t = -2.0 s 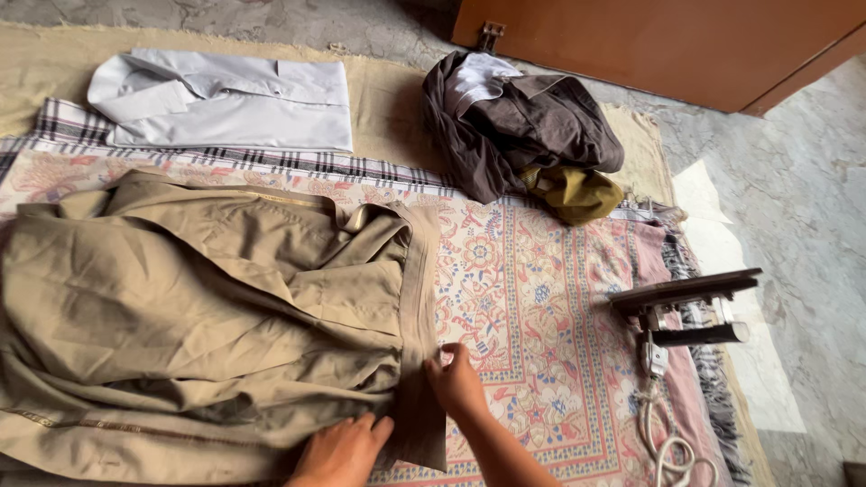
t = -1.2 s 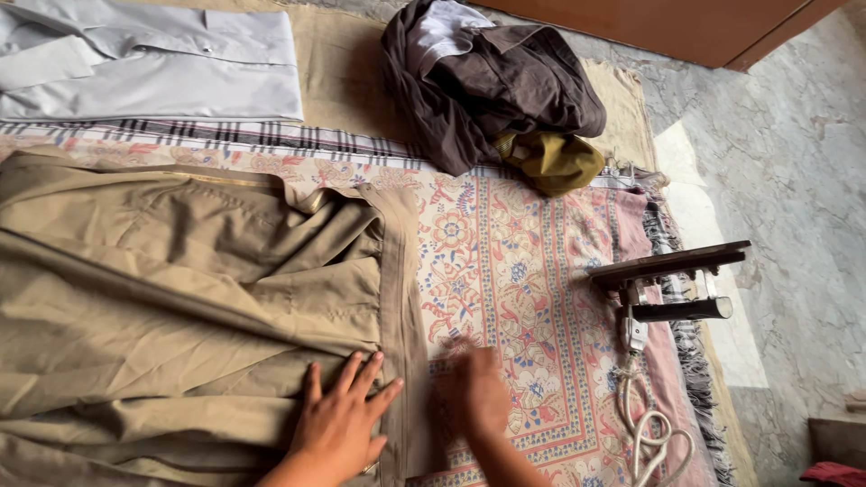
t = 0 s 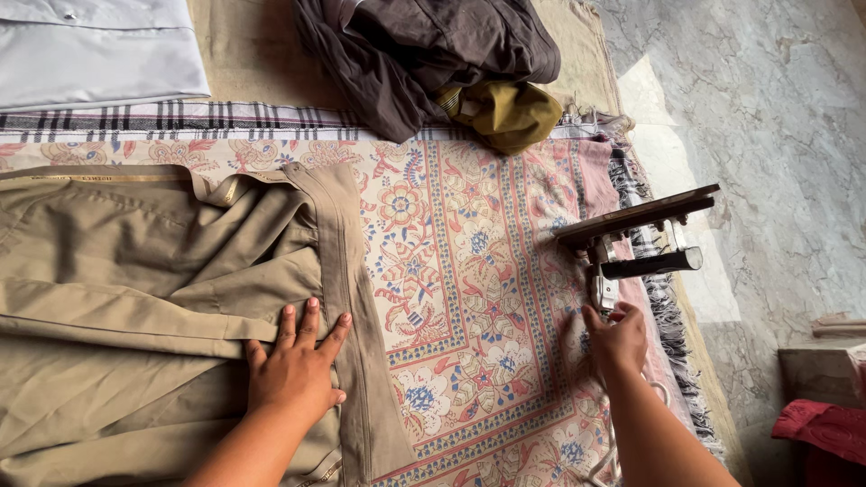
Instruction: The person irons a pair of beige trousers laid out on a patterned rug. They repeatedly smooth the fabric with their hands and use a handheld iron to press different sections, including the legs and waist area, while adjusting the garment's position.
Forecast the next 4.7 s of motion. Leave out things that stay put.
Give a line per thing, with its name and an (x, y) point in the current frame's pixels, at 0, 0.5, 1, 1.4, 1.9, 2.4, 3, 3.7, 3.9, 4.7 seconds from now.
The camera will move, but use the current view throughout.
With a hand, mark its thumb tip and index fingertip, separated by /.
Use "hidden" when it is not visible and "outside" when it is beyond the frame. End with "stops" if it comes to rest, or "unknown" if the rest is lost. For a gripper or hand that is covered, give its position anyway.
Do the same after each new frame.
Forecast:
beige trousers: (183, 325) (188, 322) (185, 322) (188, 317) (187, 321) (189, 316) (121, 338) (75, 347) (78, 346) (79, 333)
clothes iron: (639, 234) (639, 234) (639, 234) (639, 234) (639, 234) (635, 222) (432, 320) (343, 264) (354, 277) (347, 225)
white power cord: (609, 372) (610, 360) (603, 361) (605, 358) (610, 359) (614, 386) (624, 440) (384, 347) (399, 371) (395, 316)
left hand: (340, 399)/(347, 316) (339, 398)/(347, 316) (341, 397)/(348, 315) (340, 395)/(347, 314) (339, 396)/(345, 314) (339, 390)/(345, 313) (255, 345)/(272, 322) (228, 336)/(239, 316) (223, 346)/(245, 305) (246, 365)/(271, 288)
right hand: (583, 310)/(620, 311) (599, 297)/(628, 289) (599, 293)/(623, 299) (598, 296)/(621, 296) (597, 277)/(613, 288) (626, 246)/(633, 244) (461, 284)/(444, 307) (332, 197)/(336, 226) (346, 209)/(351, 233) (340, 154)/(339, 187)

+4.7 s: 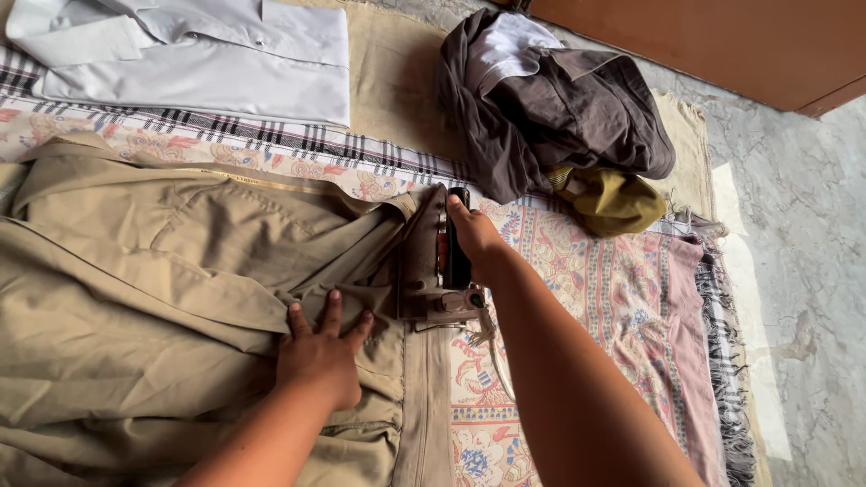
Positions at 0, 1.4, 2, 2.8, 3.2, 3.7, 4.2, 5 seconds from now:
beige trousers: (210, 318) (227, 277) (224, 272) (203, 286) (205, 298) (196, 309) (168, 319) (162, 330)
clothes iron: (436, 260) (442, 242) (434, 222) (444, 227) (452, 273) (433, 364) (439, 340) (436, 414)
white power cord: (497, 365) (503, 349) (492, 327) (502, 341) (512, 380) (499, 440) (507, 447) outside
left hand: (340, 379)/(370, 309) (379, 356)/(357, 260) (380, 352)/(359, 254) (370, 357)/(359, 263) (368, 348)/(365, 265) (344, 357)/(360, 298) (322, 401)/(323, 366) (283, 479)/(308, 469)
right hand: (452, 196)/(441, 225) (459, 178)/(453, 203) (445, 155)/(444, 181) (464, 164)/(459, 192) (481, 212)/(474, 239) (452, 298)/(451, 322) (458, 274)/(459, 298) (460, 347)/(461, 365)

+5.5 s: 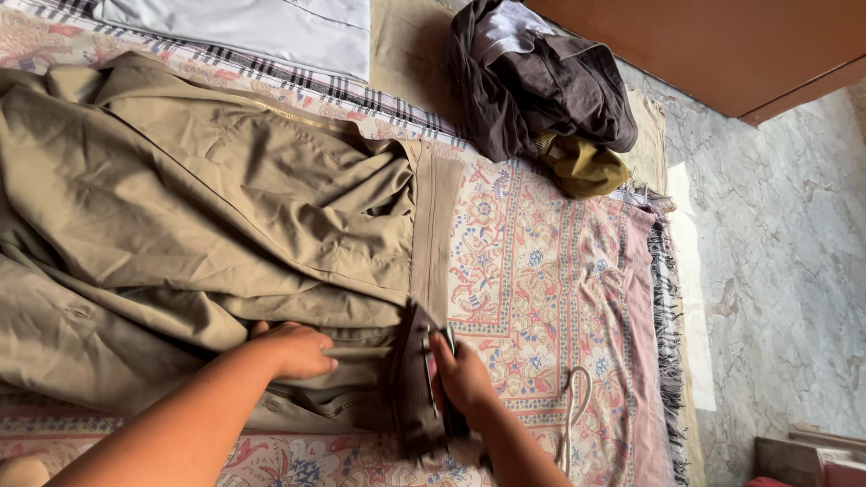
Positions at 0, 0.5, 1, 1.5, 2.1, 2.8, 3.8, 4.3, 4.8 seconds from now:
clothes iron: (424, 386) (420, 395) (434, 354) (436, 378) (434, 387) (425, 390) (440, 359) (450, 273) (437, 267)
white power cord: (574, 406) (570, 424) (577, 408) (581, 418) (575, 405) (573, 413) (579, 399) (506, 348) (541, 366)
left hand: (333, 366)/(326, 355) (334, 360)/(327, 351) (336, 364)/(330, 346) (339, 331)/(355, 278) (320, 369)/(337, 290) (314, 333)/(336, 291) (319, 330)/(337, 293) (317, 328)/(338, 292) (322, 324)/(336, 292)
right hand: (433, 336)/(433, 360) (435, 344)/(436, 371) (448, 295)/(447, 325) (452, 325)/(451, 353) (451, 337)/(447, 362) (438, 340)/(440, 365) (453, 307)/(452, 335) (463, 221)/(461, 248) (447, 216)/(447, 244)

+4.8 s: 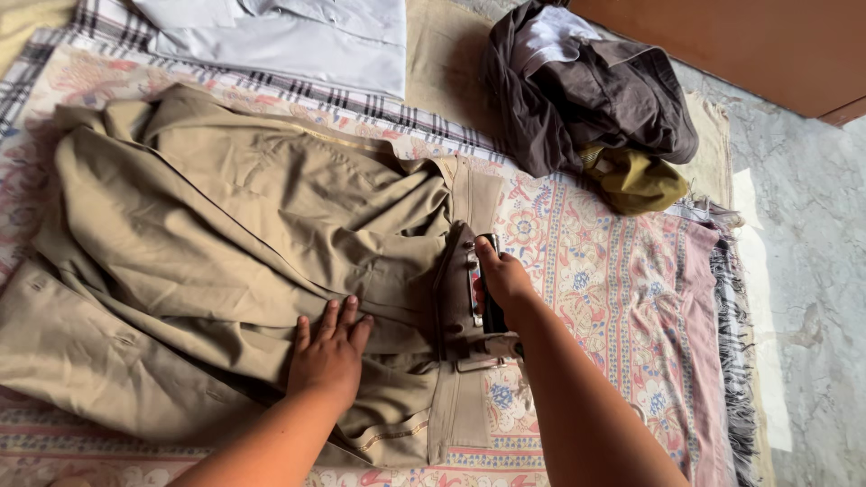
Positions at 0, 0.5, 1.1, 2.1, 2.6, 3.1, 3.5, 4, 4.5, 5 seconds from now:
beige trousers: (244, 277) (240, 278) (246, 277) (275, 264) (283, 270) (275, 268) (265, 263) (270, 250) (377, 381) (329, 356)
clothes iron: (468, 298) (467, 358) (445, 417) (606, 267) (620, 305) (616, 298) stops
white power cord: (579, 410) (620, 431) (620, 452) (585, 404) (569, 416) (594, 424) stops
left hand: (348, 350)/(364, 317) (347, 348)/(365, 315) (341, 352)/(364, 311) (349, 341)/(365, 312) (336, 368)/(366, 308) (345, 392)/(371, 310) (413, 314)/(390, 325) (421, 294)/(419, 274) (640, 313)/(651, 310) unknown
right hand: (480, 241)/(480, 269) (489, 300)/(485, 328) (462, 377)/(462, 397) (623, 259)/(628, 260) (621, 330)/(634, 330) (493, 382)/(526, 370) (446, 377)/(457, 349) (429, 358)/(422, 352) (351, 429)/(369, 384) (570, 387)/(559, 375)

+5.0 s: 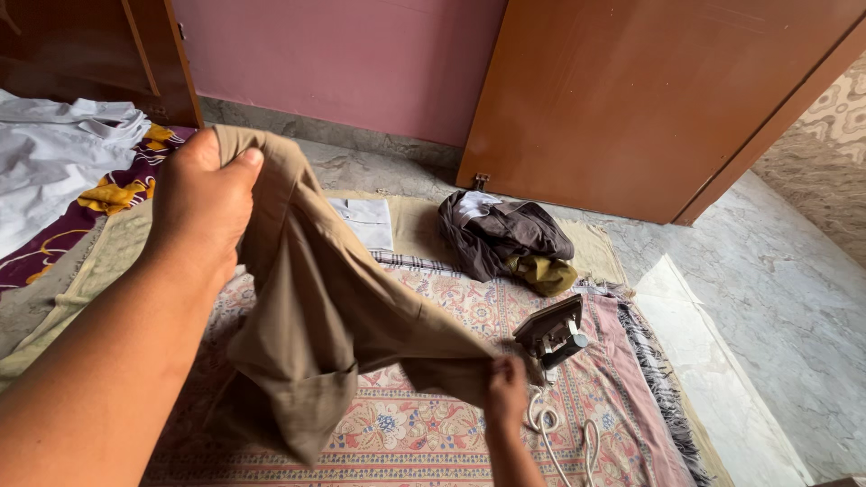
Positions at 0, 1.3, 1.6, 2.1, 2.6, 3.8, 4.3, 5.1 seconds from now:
beige trousers: (318, 311) (283, 292) (295, 281) (288, 265) (290, 269) (303, 308) (311, 306) (312, 306)
left hand: (258, 149)/(267, 138) (177, 283)/(173, 291) (241, 311)/(238, 309) (372, 358)/(370, 342) (372, 341)/(368, 340) (371, 467)/(377, 467) (411, 412)/(423, 371) (407, 419)/(419, 378)
right hand: (501, 364)/(495, 360) (496, 344)/(490, 345) (492, 390)/(501, 384) (493, 350)/(509, 341) (491, 328)/(488, 314) (512, 399)/(513, 407) (449, 372)/(466, 346) (542, 347)/(562, 353)

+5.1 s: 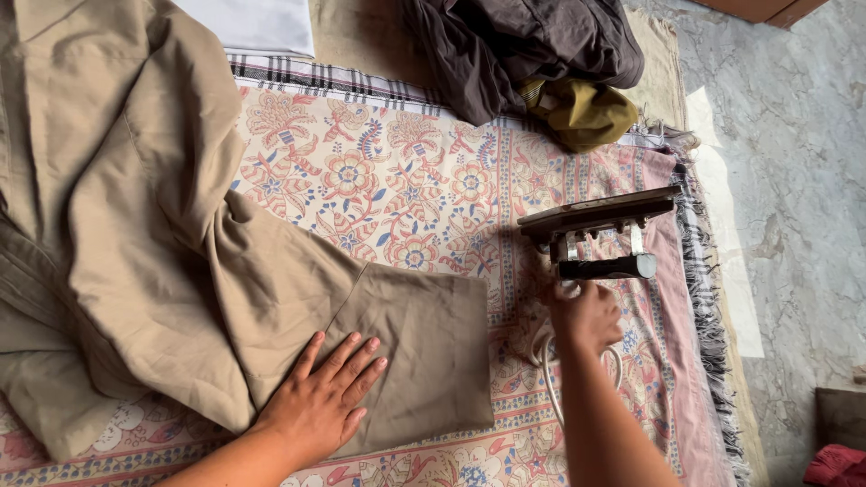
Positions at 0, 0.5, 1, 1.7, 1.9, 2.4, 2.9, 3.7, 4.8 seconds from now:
beige trousers: (189, 243) (189, 243) (171, 259) (184, 265) (187, 258) (181, 260) (193, 264) (190, 253) (188, 262)
white power cord: (552, 372) (587, 394) (579, 386) stops
left hand: (365, 411)/(381, 355) (362, 416)/(381, 361) (344, 380)/(351, 329) (384, 454)/(427, 437) (395, 385)/(410, 341) (373, 391)/(385, 336) (375, 333)/(373, 321) (343, 263)/(341, 249) (303, 468)/(313, 444)
right hand: (552, 284)/(576, 289) (503, 337)/(531, 319) (455, 350)/(475, 311) (491, 328)/(490, 298) (491, 326)/(495, 302) (423, 336)/(445, 294) (378, 324)/(397, 280) (366, 338)/(366, 292) (401, 385)/(409, 333)

